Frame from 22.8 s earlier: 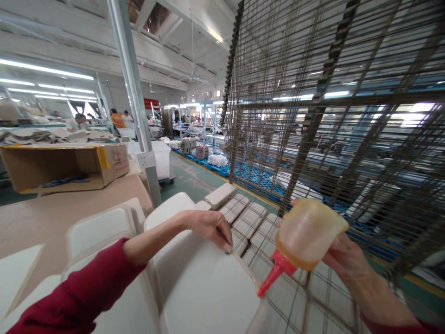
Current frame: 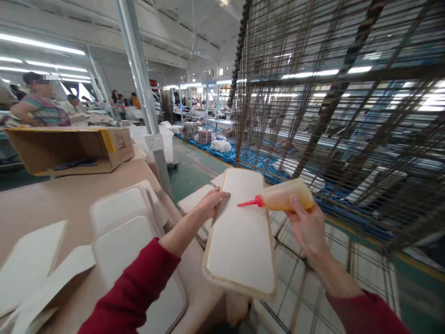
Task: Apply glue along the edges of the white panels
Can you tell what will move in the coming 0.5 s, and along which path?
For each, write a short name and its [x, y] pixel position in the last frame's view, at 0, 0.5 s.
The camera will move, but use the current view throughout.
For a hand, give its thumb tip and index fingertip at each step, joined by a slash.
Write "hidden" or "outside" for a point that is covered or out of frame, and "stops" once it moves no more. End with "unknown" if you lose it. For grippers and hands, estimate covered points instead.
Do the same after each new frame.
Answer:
glue bottle with red nozzle: [284, 197] [306, 222]
long white rounded panel: [241, 232] [236, 223]
right hand: [291, 196]/[296, 191] [318, 218]/[314, 210]

